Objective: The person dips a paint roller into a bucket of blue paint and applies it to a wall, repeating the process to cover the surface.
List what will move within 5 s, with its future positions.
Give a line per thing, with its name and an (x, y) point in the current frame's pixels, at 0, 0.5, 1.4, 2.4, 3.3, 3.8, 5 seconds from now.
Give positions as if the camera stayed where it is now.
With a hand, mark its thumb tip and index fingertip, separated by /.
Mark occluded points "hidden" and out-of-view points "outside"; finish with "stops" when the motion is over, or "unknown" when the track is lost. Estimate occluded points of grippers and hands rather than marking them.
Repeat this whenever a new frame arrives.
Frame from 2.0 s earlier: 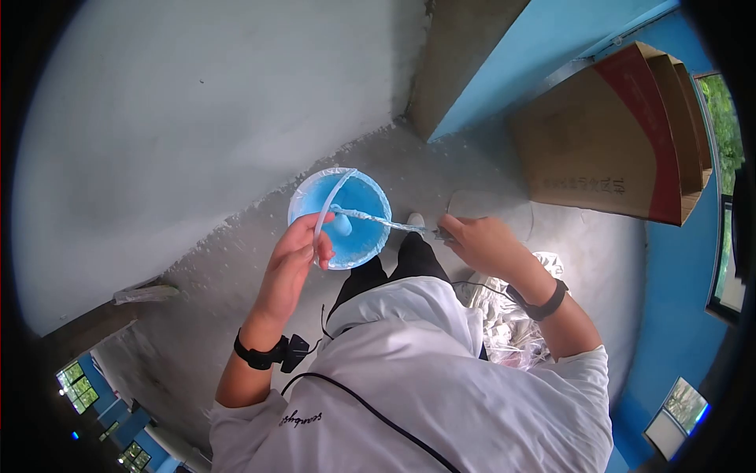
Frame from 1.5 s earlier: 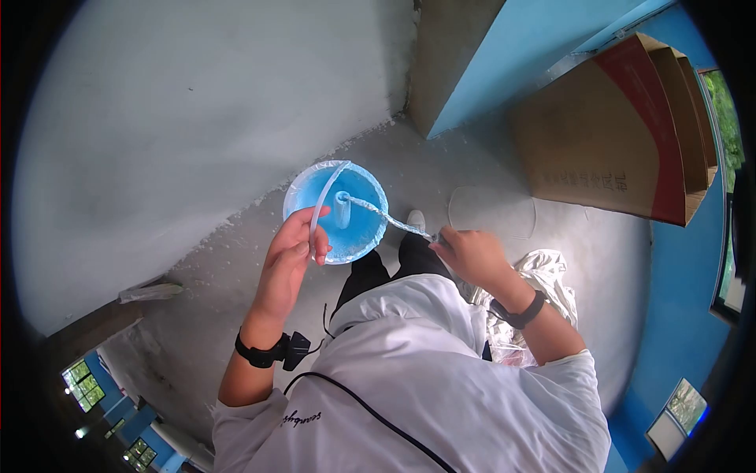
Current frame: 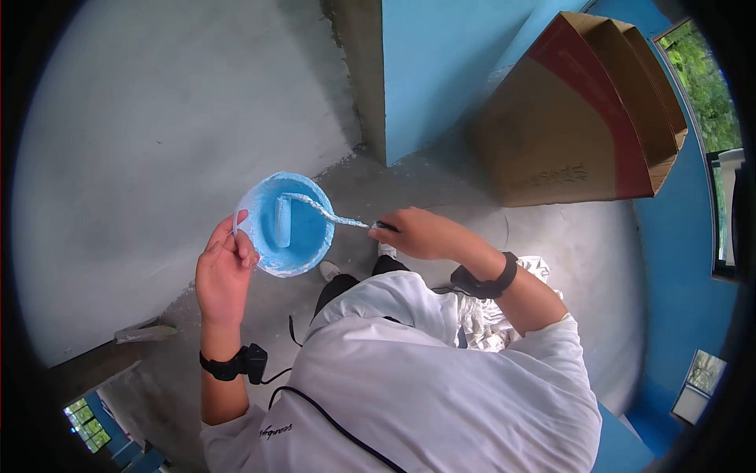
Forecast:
small bucket of blue paint: (285, 225) (273, 238) (245, 266) (250, 204) (294, 147) (285, 163) (270, 193)
small paint roller: (325, 213) (324, 219) (319, 229) (336, 164) (427, 10) outside outside
left hand: (214, 244)/(243, 213) (188, 273)/(225, 219) (198, 271)/(224, 233) (205, 168)/(220, 174) (218, 141)/(247, 126) (215, 168)/(243, 150) (222, 191)/(242, 178)
right hand: (375, 231)/(390, 236) (380, 232)/(401, 249) (369, 264)/(383, 271) (389, 194)/(396, 212) (446, 60)/(444, 83) (406, 25)/(405, 47) (422, 21)/(423, 44)

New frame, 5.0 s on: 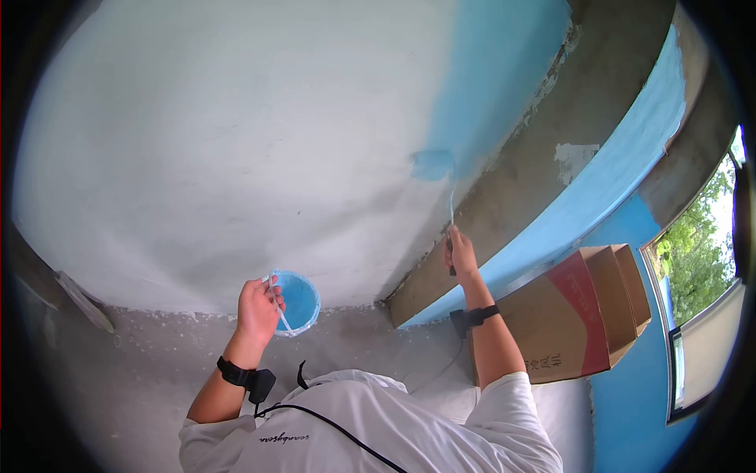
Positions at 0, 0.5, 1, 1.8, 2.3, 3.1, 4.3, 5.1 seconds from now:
small bucket of blue paint: (292, 303) (286, 306) (296, 314) (316, 315) (340, 319) (354, 323) (364, 326) (333, 312)
small paint roller: (451, 195) (456, 187) (494, 161) (477, 183) (458, 212) (475, 196) (474, 203) (508, 144)
left hand: (257, 278)/(275, 279) (262, 283)/(277, 283) (269, 288)/(284, 290) (284, 286)/(295, 292) (304, 295)/(315, 299) (323, 301)/(332, 306) (331, 301)/(341, 307) unknown
right hand: (453, 226)/(446, 243) (455, 217)/(444, 233) (490, 196)/(481, 215) (471, 223)/(465, 235) (457, 243)/(452, 249) (466, 229)/(458, 240) (467, 235)/(462, 245) (510, 197)/(504, 196)

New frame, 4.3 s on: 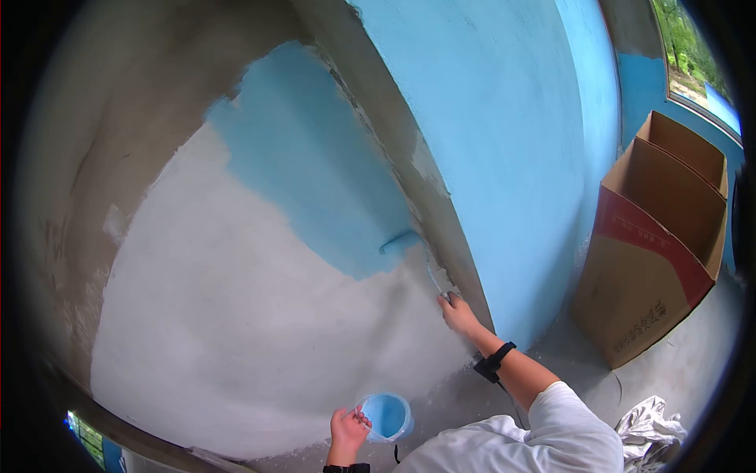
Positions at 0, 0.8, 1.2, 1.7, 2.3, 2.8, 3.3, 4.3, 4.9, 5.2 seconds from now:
small bucket of blue paint: (385, 417) (358, 414) (345, 412) (355, 408) (361, 413) (372, 415) (382, 417) (379, 419) stops
small paint roller: (428, 263) (363, 222) (335, 148) (379, 215) (391, 231) (399, 238) (431, 287) (416, 246) (411, 279) (396, 270)
right hand: (437, 298)/(444, 306) (397, 269)/(401, 266) (365, 188)/(373, 200) (403, 250)/(412, 263) (413, 267)/(421, 280) (425, 272)/(434, 275) (451, 313)/(459, 317) (430, 287)/(436, 291) (425, 318)/(432, 328) (410, 315)/(418, 323)

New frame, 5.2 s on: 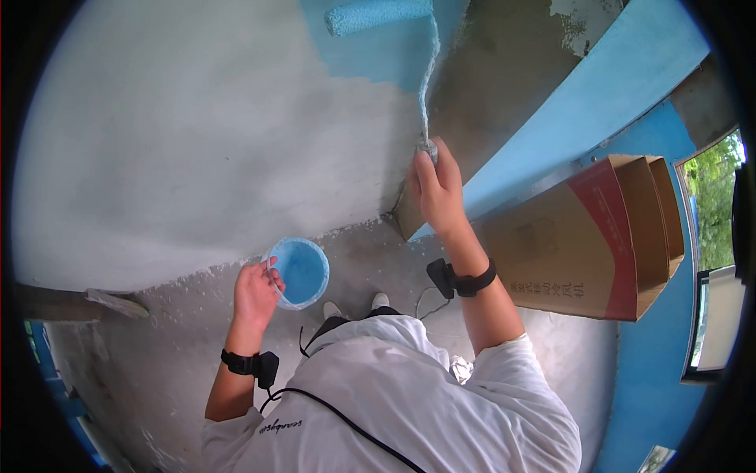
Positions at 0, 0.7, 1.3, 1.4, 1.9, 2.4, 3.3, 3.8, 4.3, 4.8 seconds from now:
small bucket of blue paint: (297, 273) (253, 260) (249, 266) (246, 268) (234, 272) (249, 265) (310, 264) (314, 261) (313, 263) (306, 262)
small paint roller: (426, 80) (392, 124) (389, 139) (391, 140) (405, 114) (427, 87) (425, 89) (415, 99) (408, 138) (393, 120)
left hand: (254, 263)/(273, 260) (224, 251)/(242, 248) (222, 251)/(238, 249) (221, 254)/(237, 252) (219, 258)/(233, 257) (228, 248)/(243, 248) (264, 247)/(284, 250) stops
right hand: (416, 150)/(418, 166) (390, 171)/(397, 179) (389, 180)/(399, 189) (393, 181)/(401, 192) (405, 155)/(406, 173) (427, 142)/(434, 159) (420, 143)/(426, 147) (416, 150)/(424, 156) (406, 175)/(414, 182) (391, 169)/(400, 174)

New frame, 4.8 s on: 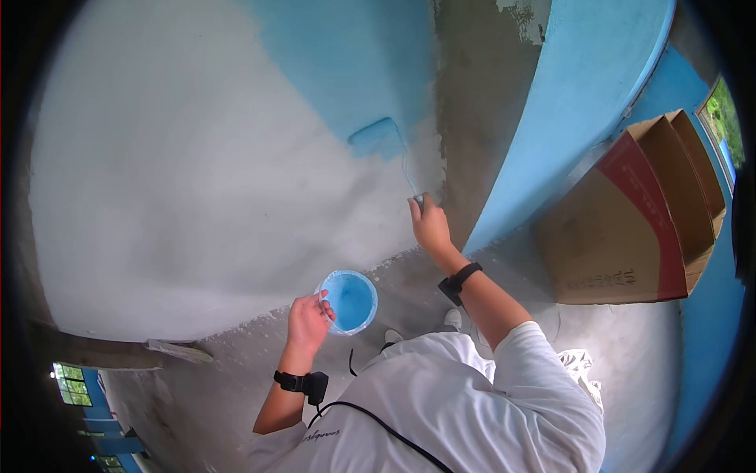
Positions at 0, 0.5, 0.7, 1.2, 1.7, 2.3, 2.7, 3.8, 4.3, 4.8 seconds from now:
small bucket of blue paint: (347, 302) (345, 309) (349, 309) (354, 305) (354, 302) (354, 301) (351, 301) (338, 307) (304, 319) (292, 327)
small paint roller: (404, 154) (438, 164) (458, 127) (450, 147) (444, 171) (437, 163) (442, 137) (452, 187) (384, 280) (349, 313)
left hand: (307, 295)/(325, 294) (306, 297)/(325, 295) (308, 299)/(327, 296) (309, 296)/(328, 294) (308, 294)/(326, 293) (308, 294)/(327, 293) (309, 292)/(327, 291) (307, 300)/(323, 295) (280, 308)/(305, 300) (288, 315)/(314, 310)
right hand: (412, 202)/(424, 204) (447, 211)/(455, 218) (465, 182)/(470, 188) (455, 198)/(460, 202) (447, 209)/(454, 213) (441, 198)/(446, 206) (445, 180)/(450, 179) (462, 222)/(470, 233) (439, 308)/(440, 293) (363, 323)/(376, 318)

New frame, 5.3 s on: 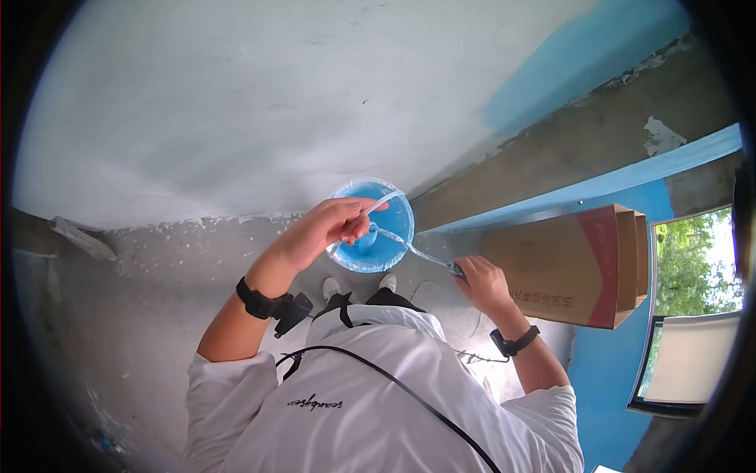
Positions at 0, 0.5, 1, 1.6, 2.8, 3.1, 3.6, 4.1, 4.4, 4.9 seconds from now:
small bucket of blue paint: (371, 226) (403, 217) (431, 211) (434, 208) (419, 207) (408, 208) (331, 221) (336, 220) (327, 221) (333, 227)
small paint roller: (408, 245) (431, 238) (431, 235) (434, 224) (463, 192) (478, 135) (435, 154) (461, 132) (447, 151) (456, 127)
left hand: (357, 202)/(386, 208) (394, 195)/(411, 198) (415, 194)/(424, 189) (418, 192)/(424, 186) (397, 188)/(401, 182) (381, 199)/(385, 189) (300, 209)/(306, 197) (298, 207)/(308, 198) (298, 206)/(309, 196) (304, 210)/(316, 202)
right hand: (454, 276)/(458, 266) (455, 278)/(458, 267) (456, 275)/(461, 279) (455, 271)/(460, 276) (470, 237)/(469, 249) (470, 178)/(461, 192) (431, 189)/(424, 201) (453, 171)/(444, 184) (444, 186)/(438, 202) (447, 167)/(438, 181)

